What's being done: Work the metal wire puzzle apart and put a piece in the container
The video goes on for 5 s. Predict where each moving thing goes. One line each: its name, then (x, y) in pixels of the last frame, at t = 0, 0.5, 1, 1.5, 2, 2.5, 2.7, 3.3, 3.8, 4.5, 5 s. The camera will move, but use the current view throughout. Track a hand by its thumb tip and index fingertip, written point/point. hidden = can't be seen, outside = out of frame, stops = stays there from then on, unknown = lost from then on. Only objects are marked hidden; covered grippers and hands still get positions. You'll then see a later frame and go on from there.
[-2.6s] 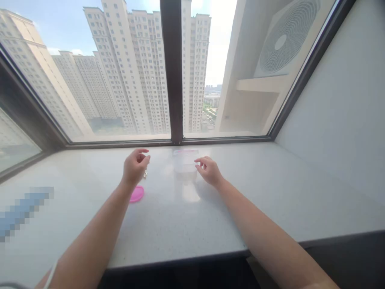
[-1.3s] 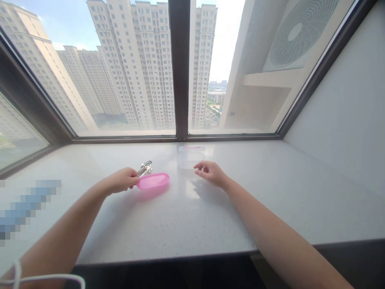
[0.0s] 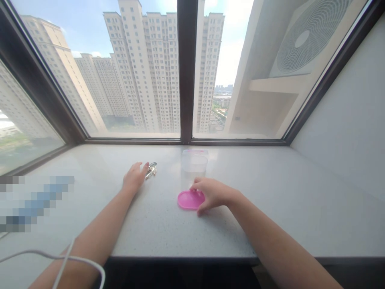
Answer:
bunch of metal wire pieces: (151, 170) (151, 170) (151, 170) (156, 168) (167, 172) (167, 174) (170, 173) (173, 173) (180, 178) (177, 178) (175, 179)
left hand: (148, 164)/(144, 164) (153, 157)/(154, 161) (147, 157)/(149, 161) (161, 166)/(159, 163) (170, 166)/(170, 165) (167, 165)/(167, 165) (170, 168)/(171, 168) (177, 175)/(175, 164) (183, 184)/(185, 171) (175, 183)/(177, 177) (173, 176)/(174, 175)
right hand: (200, 215)/(193, 196) (193, 188)/(195, 189) (195, 184)/(197, 188) stops

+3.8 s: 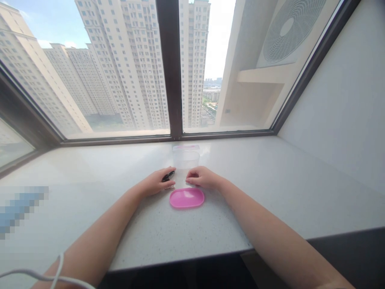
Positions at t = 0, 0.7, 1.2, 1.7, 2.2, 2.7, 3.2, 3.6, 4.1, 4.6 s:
bunch of metal wire pieces: (168, 178) (164, 178) (162, 180) (159, 182) stops
bow-shaped metal wire piece: hidden hidden hidden hidden (158, 174) (160, 173) (173, 178) (178, 178) (181, 173) (182, 173)
left hand: (174, 183)/(176, 169) (166, 183)/(168, 176) (163, 175)/(164, 173) (159, 171)/(162, 171) (157, 170)/(163, 168) (162, 169)/(162, 169) (173, 175)/(172, 172) (178, 176)/(175, 174) (170, 177)/(170, 177) (166, 184)/(166, 182)
right hand: (187, 182)/(188, 183) (187, 182)/(188, 183) (188, 182)/(188, 184) (188, 182)/(188, 184) (188, 182)/(188, 184) (188, 183)/(188, 184) (180, 183)/(178, 176) (177, 185)/(175, 186) (184, 180)/(185, 181) (185, 180)/(186, 181)

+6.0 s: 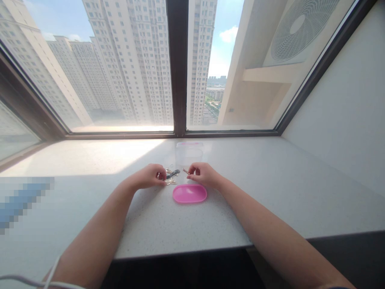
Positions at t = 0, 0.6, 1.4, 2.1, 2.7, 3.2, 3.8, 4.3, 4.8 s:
bow-shaped metal wire piece: (170, 182) (170, 172) (173, 164) (175, 168) stops
left hand: (168, 183)/(165, 182) (169, 175)/(167, 175) (172, 169)/(171, 171) (178, 173)/(176, 175) stops

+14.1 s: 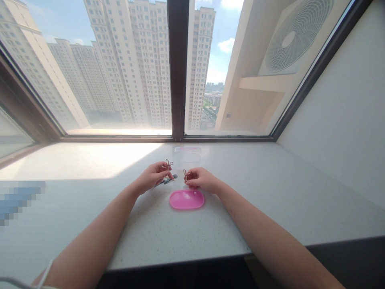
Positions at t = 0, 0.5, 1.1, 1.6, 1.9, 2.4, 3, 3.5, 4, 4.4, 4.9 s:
bow-shaped metal wire piece: (168, 165) (169, 166) (171, 168) (172, 170) (172, 169) (173, 170) (174, 175) (173, 178) (173, 179) (172, 178) (174, 175)
left hand: (172, 172)/(171, 171) (172, 172)/(171, 172) (174, 175)/(172, 171) (175, 176)/(172, 173) (176, 176)/(172, 173) (177, 177)/(173, 174) (177, 178)/(174, 177) stops

